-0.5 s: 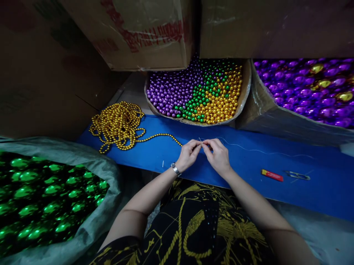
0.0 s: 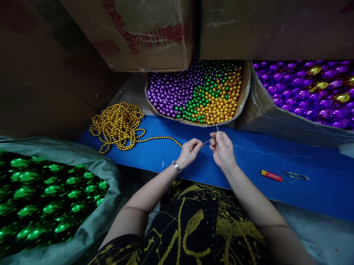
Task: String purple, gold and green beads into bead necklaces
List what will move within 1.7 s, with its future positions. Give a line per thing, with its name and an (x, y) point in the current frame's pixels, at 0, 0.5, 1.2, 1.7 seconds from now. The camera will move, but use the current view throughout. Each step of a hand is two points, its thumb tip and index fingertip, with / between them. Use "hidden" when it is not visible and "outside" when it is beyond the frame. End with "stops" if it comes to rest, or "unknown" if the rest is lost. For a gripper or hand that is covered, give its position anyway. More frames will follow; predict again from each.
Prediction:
long gold bead strand: (119, 125) (120, 126) (115, 127) (111, 125)
left hand: (204, 144)/(203, 147) (193, 144)/(195, 139) (178, 144)/(180, 141) (141, 132)/(131, 123)
right hand: (217, 131)/(217, 135) (221, 135)/(219, 137) (217, 144)/(216, 146) (236, 143)/(240, 145)

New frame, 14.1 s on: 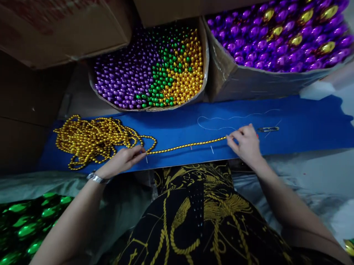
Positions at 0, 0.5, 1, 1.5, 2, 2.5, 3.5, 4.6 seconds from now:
left hand: (147, 155)/(146, 157) (144, 160)/(144, 159) (146, 159)/(144, 158) (144, 160)/(145, 160) (145, 161)/(146, 162) (145, 161)/(146, 161) (145, 154)/(146, 153) (146, 140)/(145, 142)
right hand: (229, 136)/(231, 138) (215, 148)/(217, 150) (214, 149)/(216, 151) (213, 150)/(216, 151) (213, 150)/(216, 151) (214, 149)/(215, 151) (219, 138)/(221, 140) (206, 123)/(205, 124)

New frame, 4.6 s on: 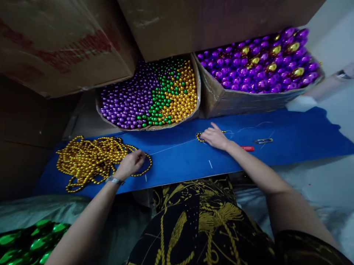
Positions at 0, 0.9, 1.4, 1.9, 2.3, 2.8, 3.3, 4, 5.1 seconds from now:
long gold bead strand: (93, 160) (91, 161) (90, 160) (85, 161) (84, 160) (80, 160) (88, 156) (87, 155) (86, 153)
metal thread snips: (263, 141) (263, 139) (182, 147) (187, 150) (185, 152) (182, 155) (179, 159) (179, 159) hidden
left hand: (145, 157)/(144, 159) (144, 150)/(141, 153) (144, 152)/(143, 156) (146, 158)/(147, 161) (154, 165)/(156, 167) (114, 161)/(118, 161) (89, 176)/(85, 172) (112, 159)/(116, 156) (97, 144)/(92, 156)
right hand: (202, 137)/(203, 138) (261, 140)/(259, 139) (182, 149)/(183, 147) (186, 152)/(189, 149) (160, 166)/(156, 164) (175, 161)/(167, 162) (179, 155)/(174, 153) (176, 151)/(174, 150) (157, 147)/(156, 149)

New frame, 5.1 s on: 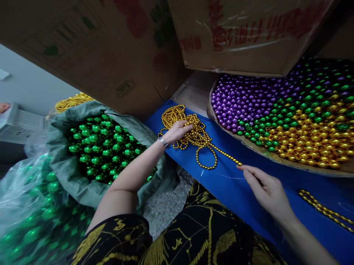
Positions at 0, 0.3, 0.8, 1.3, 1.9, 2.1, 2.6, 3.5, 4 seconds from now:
left hand: (195, 126)/(186, 131) (188, 121)/(188, 130) (197, 130)/(197, 139) (200, 139)/(200, 141) (194, 139)/(195, 138) (195, 140)/(195, 137) (195, 149)/(197, 148) (192, 144)/(196, 145) (183, 129)/(187, 129)
right hand: (245, 173)/(237, 169) (232, 163)/(226, 159) (220, 148)/(216, 147) (206, 141)/(206, 145) (196, 140)/(200, 147) (196, 138)/(196, 145) (194, 135)/(188, 134) (198, 143)/(193, 134) (205, 135)/(200, 131)

